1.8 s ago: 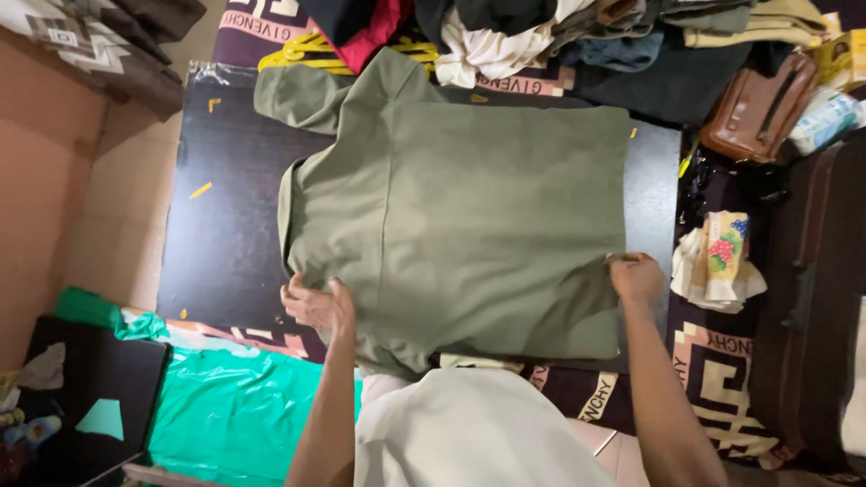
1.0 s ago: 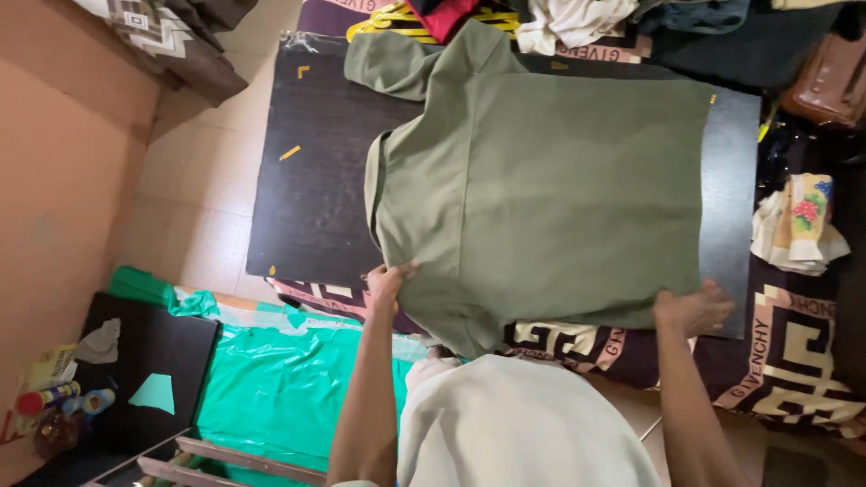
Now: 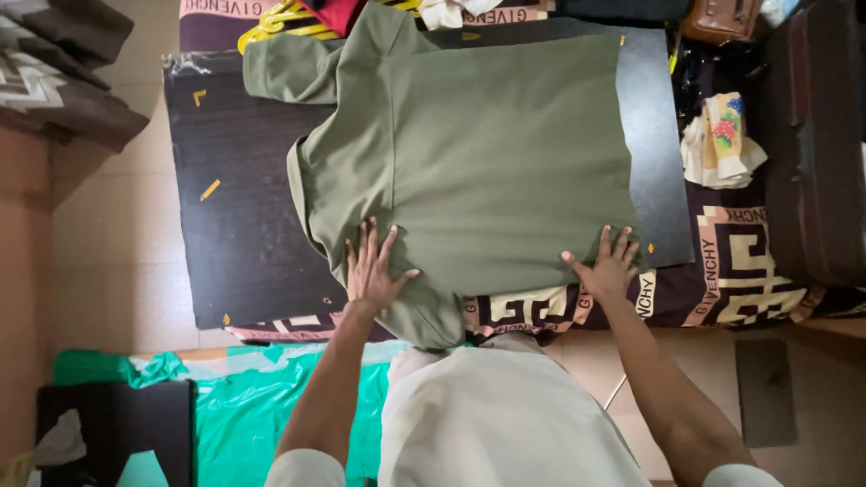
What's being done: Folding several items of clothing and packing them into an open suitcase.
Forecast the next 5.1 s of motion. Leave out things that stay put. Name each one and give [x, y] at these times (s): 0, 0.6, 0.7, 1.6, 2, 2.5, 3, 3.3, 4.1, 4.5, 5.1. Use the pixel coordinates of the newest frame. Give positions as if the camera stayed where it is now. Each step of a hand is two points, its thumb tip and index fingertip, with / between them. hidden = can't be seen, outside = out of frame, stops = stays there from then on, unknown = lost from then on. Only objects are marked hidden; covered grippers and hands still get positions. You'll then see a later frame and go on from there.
olive green shirt with striped pockets: [460, 176] [452, 180] [452, 178] [450, 178] [451, 179] [448, 174] [454, 173] [441, 164] [442, 168] [443, 170] [462, 175]
left hand: [418, 272]/[388, 223] [332, 233]/[290, 231] [311, 221]/[270, 235] [325, 141]/[303, 107] [305, 143]/[298, 144] [305, 98]/[319, 101] [311, 77]/[307, 97] outside [366, 141]/[353, 105] [354, 129]/[342, 98] [405, 253]/[372, 220]
right hand: [565, 253]/[609, 225] [528, 236]/[558, 197] [494, 233]/[514, 187] [468, 242]/[475, 195] [468, 245]/[474, 195] [467, 246]/[472, 194] [468, 243]/[472, 192] [467, 246]/[471, 194] [466, 246]/[470, 195] [470, 241]/[472, 192] [572, 199]/[604, 163]

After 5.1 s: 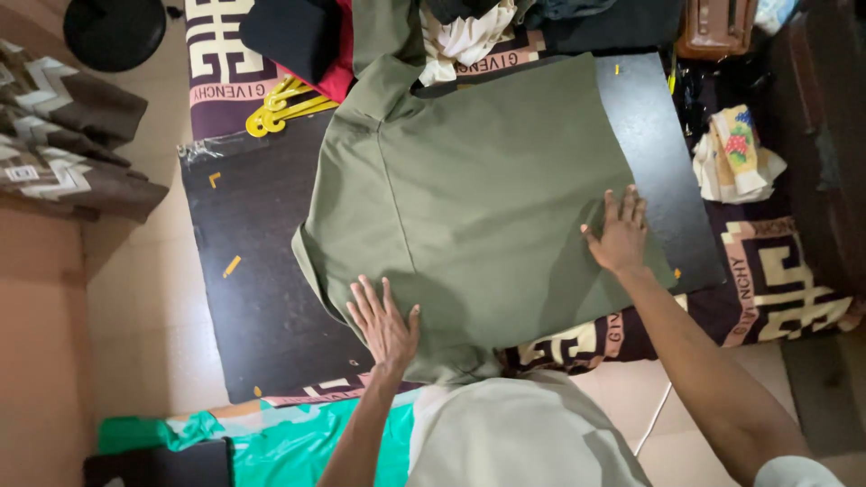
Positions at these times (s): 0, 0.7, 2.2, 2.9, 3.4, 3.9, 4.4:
olive green shirt with striped pockets: [468, 219] [466, 222] [450, 211] [443, 194] stops
left hand: [418, 307]/[381, 279] [398, 329]/[349, 334] [319, 222]/[330, 214] [395, 323]/[355, 325] [435, 252]/[438, 253] [369, 300]/[361, 300] [426, 302]/[428, 295]
right hand: [584, 227]/[613, 188] [634, 274]/[649, 243] [696, 163]/[673, 158] [570, 247]/[560, 242] [480, 282]/[475, 270] [496, 164]/[498, 150] [465, 267]/[448, 246]

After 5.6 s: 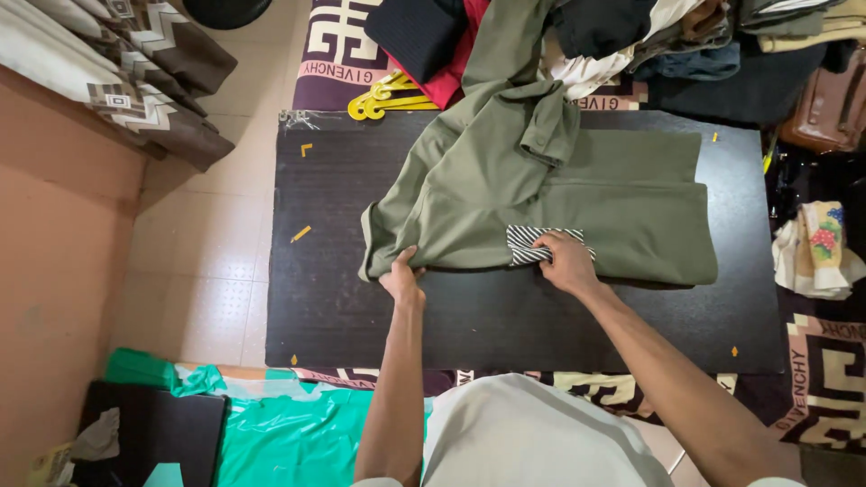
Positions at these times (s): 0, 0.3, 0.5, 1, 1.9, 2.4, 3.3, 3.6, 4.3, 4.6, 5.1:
olive green shirt with striped pockets: [528, 200] [520, 207] [517, 210] [524, 211] [517, 217] [528, 224] [537, 211] [538, 209] [548, 264] stops
left hand: [411, 245]/[403, 250] [388, 239]/[384, 273] [375, 242]/[372, 270] [371, 261]/[386, 290] [414, 280]/[410, 287] [401, 282]/[394, 292] [419, 213]/[415, 212] [453, 263]/[446, 244] [448, 297]/[440, 289] [471, 288]/[453, 276] [494, 290]/[485, 285]
right hand: [544, 261]/[537, 244] [543, 283]/[534, 268] [558, 291]/[552, 280] [615, 307]/[637, 285] [663, 284]/[659, 290] [644, 281]/[648, 287] [651, 225]/[650, 221] [564, 266]/[554, 230] [585, 305]/[575, 279] [518, 286]/[518, 275] [505, 269]/[504, 266]

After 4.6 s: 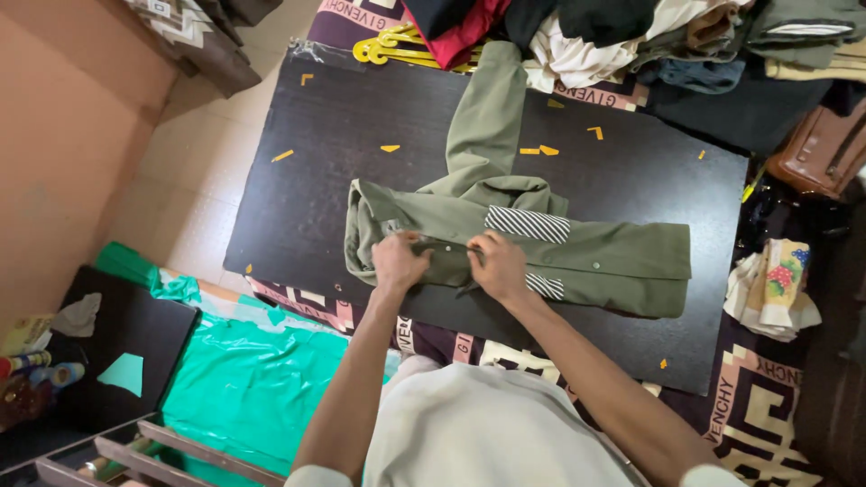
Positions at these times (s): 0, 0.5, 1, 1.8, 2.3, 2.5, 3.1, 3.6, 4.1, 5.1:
left hand: [427, 249]/[413, 235] [452, 259]/[447, 254] [448, 257]/[453, 254] [460, 245]/[440, 248] [459, 248]/[441, 258] [440, 261]/[428, 250] [409, 259]/[409, 262] [404, 246]/[409, 247] [410, 240]/[413, 249] [406, 227]/[387, 222]
right hand: [469, 255]/[472, 245] [463, 238]/[463, 235] [458, 261]/[455, 253] [457, 270]/[453, 258] [463, 269]/[460, 257] [462, 267]/[459, 257] [403, 227]/[418, 229] [404, 242]/[411, 240] [412, 260]/[409, 251] [486, 249]/[481, 236]

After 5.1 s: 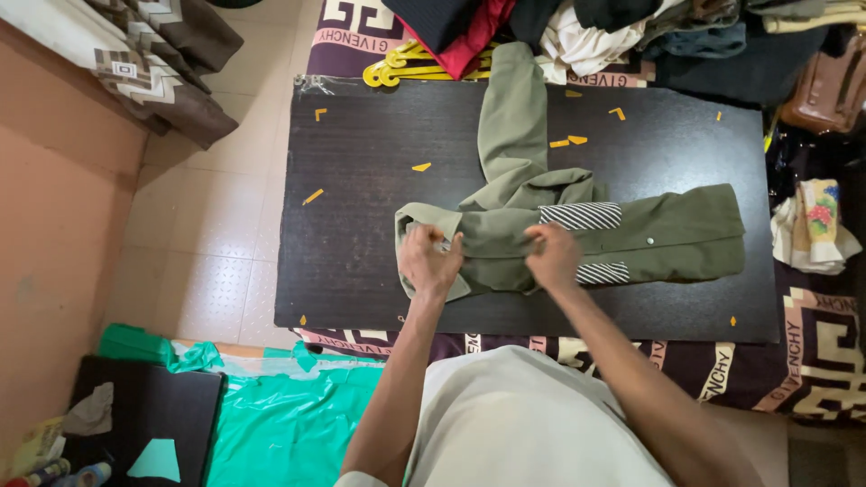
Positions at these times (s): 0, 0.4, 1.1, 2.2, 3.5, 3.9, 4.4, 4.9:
olive green shirt with striped pockets: [555, 235] [554, 232] [553, 201] [559, 173] [565, 214] [565, 215] [565, 222] [562, 223]
left hand: [459, 239]/[437, 238] [516, 280]/[521, 200] [496, 254]/[517, 174] [481, 177]/[466, 163] [452, 274]/[422, 266] [438, 278]/[432, 278] [456, 275]/[441, 269] [441, 274]/[418, 281]
right hand: [536, 246]/[530, 233] [604, 274]/[591, 199] [601, 244]/[601, 169] [689, 166]/[691, 148] [709, 274]/[726, 275] [727, 277]/[735, 277] [711, 260]/[727, 250] [711, 263]/[711, 260]

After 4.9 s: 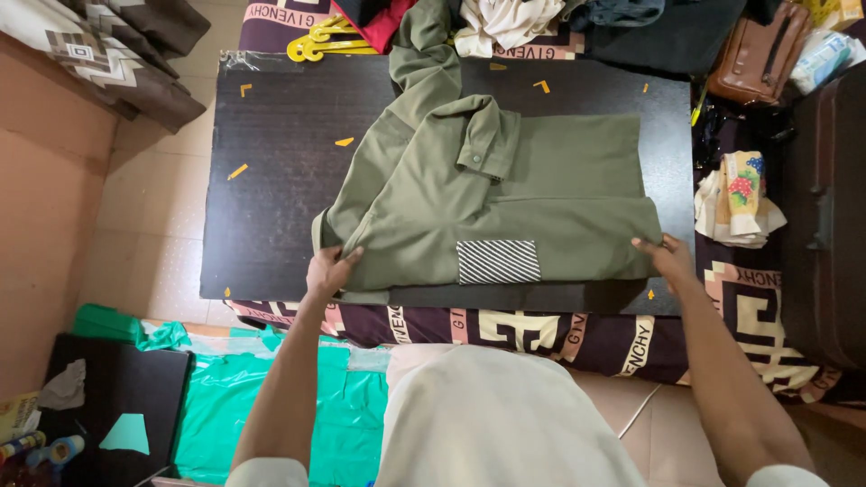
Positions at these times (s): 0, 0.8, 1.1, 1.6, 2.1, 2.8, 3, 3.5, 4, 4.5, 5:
olive green shirt with striped pockets: [484, 200] [482, 205] [480, 208] [475, 210] [471, 210] [465, 207] [461, 205] [463, 202] [463, 203] [476, 205] [484, 205]
left hand: [361, 250]/[344, 257] [333, 251]/[325, 255] [313, 274]/[323, 295] [318, 275]/[323, 276] [336, 262]/[338, 274] [324, 262]/[304, 250] [314, 258]/[278, 258] [346, 233]/[334, 238] [346, 227]/[326, 219] [482, 281]/[474, 236] [492, 283]/[481, 239]
right hand: [636, 239]/[640, 237] [636, 250]/[643, 249] [628, 254]/[657, 243] [541, 256]/[559, 231] [534, 262]/[542, 241] [524, 263]/[536, 234] [525, 261]/[536, 231] [527, 266]/[556, 242] [597, 258]/[609, 236] [614, 228]/[625, 214] [640, 228]/[645, 226]

